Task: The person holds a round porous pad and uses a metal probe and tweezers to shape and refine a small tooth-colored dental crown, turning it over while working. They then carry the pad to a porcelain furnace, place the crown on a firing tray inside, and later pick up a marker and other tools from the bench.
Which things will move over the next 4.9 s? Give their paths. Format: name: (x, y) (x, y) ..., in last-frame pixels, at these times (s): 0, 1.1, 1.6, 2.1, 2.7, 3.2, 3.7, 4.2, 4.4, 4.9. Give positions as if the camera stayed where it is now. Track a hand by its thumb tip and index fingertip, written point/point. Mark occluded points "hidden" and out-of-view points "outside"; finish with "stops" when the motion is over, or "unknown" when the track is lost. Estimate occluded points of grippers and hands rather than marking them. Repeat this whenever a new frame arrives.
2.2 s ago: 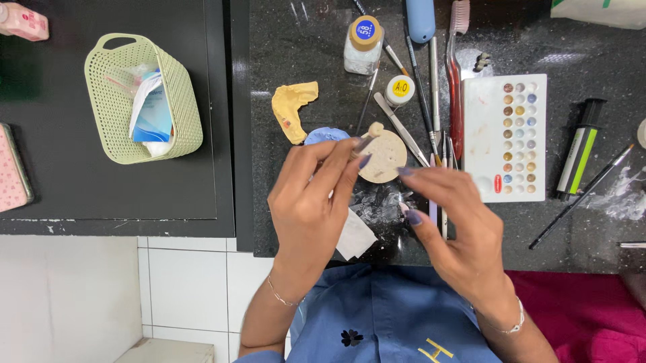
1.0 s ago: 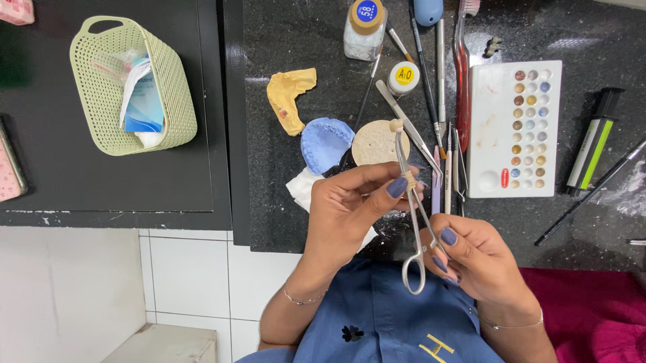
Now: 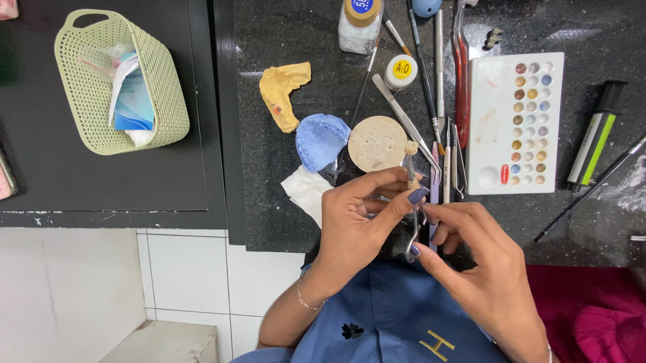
metal locking forceps with rubber band: (414, 197) (417, 222) (416, 225) (415, 226) (409, 227) (410, 226) (456, 217) (603, 135) (596, 126) (580, 119)
small tooth-colored dental crown: (411, 147) (399, 170) (397, 171) (396, 174) (383, 183) (386, 178) (379, 172) (361, 166) (364, 165) (364, 160)
left hand: (413, 196)/(413, 175) (387, 188)/(392, 149) (388, 187)/(391, 157) (382, 186)/(388, 161) (374, 187)/(378, 170) (374, 184)/(378, 169) (369, 180)/(371, 162) (354, 180)/(353, 157) (358, 178)/(357, 157) (362, 173)/(358, 149)
right hand: (421, 250)/(429, 207) (434, 286)/(430, 247) (435, 290)/(431, 250) (435, 292)/(432, 253) (415, 284)/(429, 259) (414, 282)/(432, 258) (456, 278)/(477, 257) (582, 186)/(611, 181) (597, 168)/(621, 158) (394, 180)/(402, 164)

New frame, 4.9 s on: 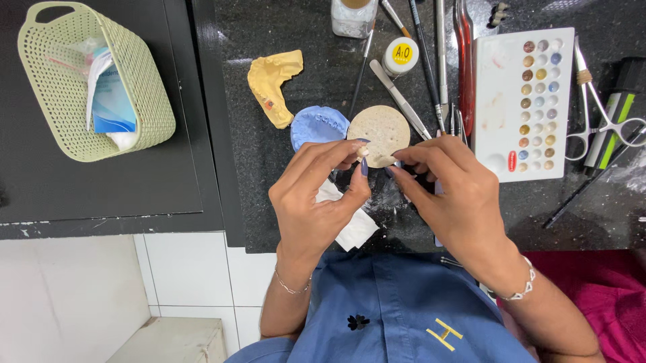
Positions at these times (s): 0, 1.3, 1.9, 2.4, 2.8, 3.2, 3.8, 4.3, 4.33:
small tooth-colored dental crown: (362, 152) (369, 144) (367, 141) (364, 157) (369, 159) (368, 159) (374, 165) stops
small ceramic firing peg: (380, 158) (377, 159) (378, 157) (397, 159) (391, 165) stops
left hand: (362, 165)/(356, 141) (368, 160)/(363, 136) (366, 157)/(361, 134) (361, 171)/(363, 146) (365, 178)/(369, 153) stops
right hand: (394, 170)/(402, 153) (385, 166)/(389, 149) (383, 164)/(392, 150) (404, 172)/(414, 146) (400, 180)/(411, 153) (398, 183)/(407, 159) (400, 180)/(399, 150) (398, 179)/(406, 152) (399, 180)/(407, 154)

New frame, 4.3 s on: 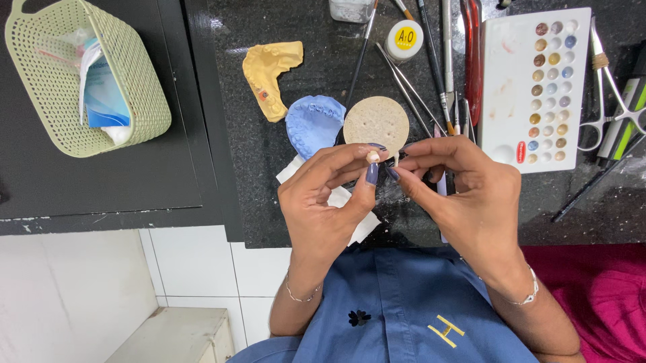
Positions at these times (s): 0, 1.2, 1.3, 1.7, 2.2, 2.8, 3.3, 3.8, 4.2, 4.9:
small tooth-colored dental crown: (372, 157) (398, 171) (398, 171) (400, 171) (403, 170) (408, 171) (415, 169) (423, 176) (422, 179) (443, 180)
small ceramic firing peg: (397, 158) (410, 179) (410, 178) (409, 178) (412, 176) (417, 176) (422, 173) hidden hidden hidden
left hand: (369, 174)/(369, 149) (393, 188)/(390, 158) (393, 188)/(390, 158) (393, 188)/(392, 159) (397, 183)/(393, 157) (403, 187)/(398, 158) (403, 187)/(405, 155) (391, 197)/(417, 163) (391, 201)/(422, 165) (383, 193)/(390, 159)
right hand: (402, 173)/(410, 145) (426, 192)/(434, 169) (424, 192)/(433, 168) (423, 193)/(430, 169) (428, 191)/(433, 165) (430, 188)/(437, 163) (432, 188)/(436, 163) (432, 189)/(436, 167) (429, 189)/(432, 171) (442, 188)/(434, 183)

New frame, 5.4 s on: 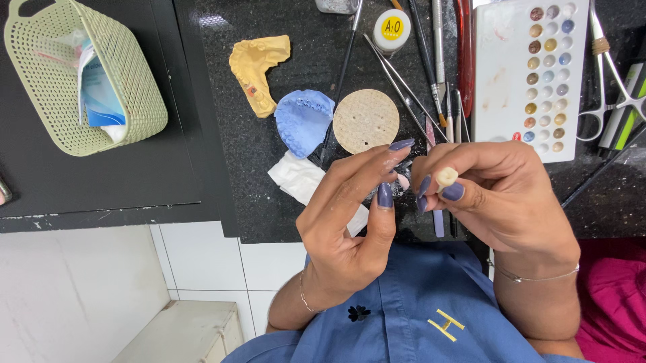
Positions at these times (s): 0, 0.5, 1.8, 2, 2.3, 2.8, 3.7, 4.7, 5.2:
small tooth-colored dental crown: (446, 176) (403, 146) (411, 133) (410, 134) (410, 135) (402, 122) (411, 124) (435, 138) hidden
round beige porous pad: (365, 121) (365, 121) (365, 121) (365, 121) (365, 121) (369, 122) (379, 123) (396, 142) (394, 139)
small ceramic firing peg: hidden hidden hidden hidden hidden hidden (400, 128) (423, 143) hidden
left hand: (384, 188)/(390, 158) (367, 169)/(358, 140) (408, 170)/(385, 135) (407, 177)/(394, 141) (382, 163)/(346, 87) (382, 153)/(361, 83) (395, 163)/(369, 114) (413, 182)/(390, 134) (411, 180)/(425, 148)
right hand: (450, 184)/(434, 190) (410, 155)/(407, 140) (425, 143)/(410, 136) (423, 149)/(410, 141) (424, 148)/(411, 140) (409, 137)/(409, 122) (410, 144)/(412, 123) (434, 154)/(436, 131) (434, 153)/(438, 127)

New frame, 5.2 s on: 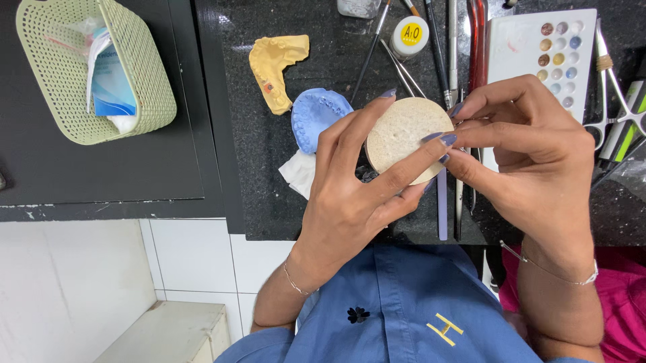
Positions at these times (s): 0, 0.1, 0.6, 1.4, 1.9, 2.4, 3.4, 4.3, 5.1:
left hand: (417, 183)/(436, 152) (418, 184)/(436, 151) (420, 188)/(436, 151) (417, 179)/(392, 132) (416, 178)/(381, 117) (422, 180)/(375, 120) (428, 183)/(373, 120) (421, 176)/(380, 107) (416, 175)/(389, 111)
right hand: (442, 157)/(447, 132) (443, 157)/(449, 131) (448, 161)/(456, 127) (448, 152)/(462, 112) (467, 123)/(429, 124) (475, 133)/(437, 130) (496, 136)/(441, 132) (430, 176)/(462, 82) (477, 145)/(432, 122)

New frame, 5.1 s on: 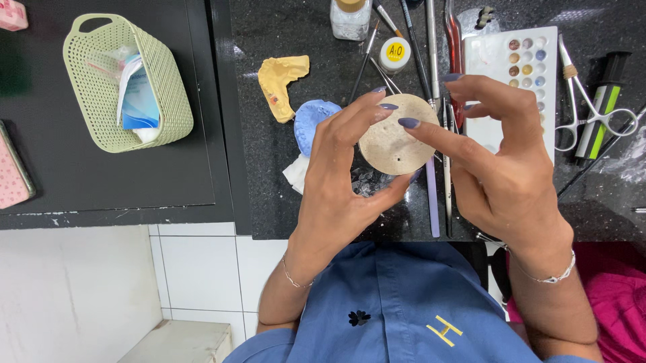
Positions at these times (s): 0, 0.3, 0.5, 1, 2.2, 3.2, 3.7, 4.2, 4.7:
small tooth-colored dental crown: (413, 129) (413, 129) (412, 130) (423, 141) (438, 143) (434, 156) (423, 152) (420, 143) (414, 136)
round beige porous pad: (400, 134) (401, 132) (404, 134) (408, 144) (414, 143) (418, 138) (410, 133) (406, 124) (402, 120)
left hand: (409, 178)/(380, 117) (414, 179)/(371, 108) (412, 183)/(364, 103) (417, 194)/(379, 123) (428, 190)/(398, 127) (432, 183)/(398, 121) (425, 178)/(392, 116) (422, 170)/(398, 129) (420, 168)/(402, 138)
right hand: (463, 148)/(419, 126) (463, 162)/(468, 86) (454, 171)/(465, 91) (458, 163)/(468, 134) (447, 163)/(450, 136) (436, 174)/(441, 154) (427, 169)/(430, 149) (421, 160)/(426, 143) (420, 156)/(422, 137)

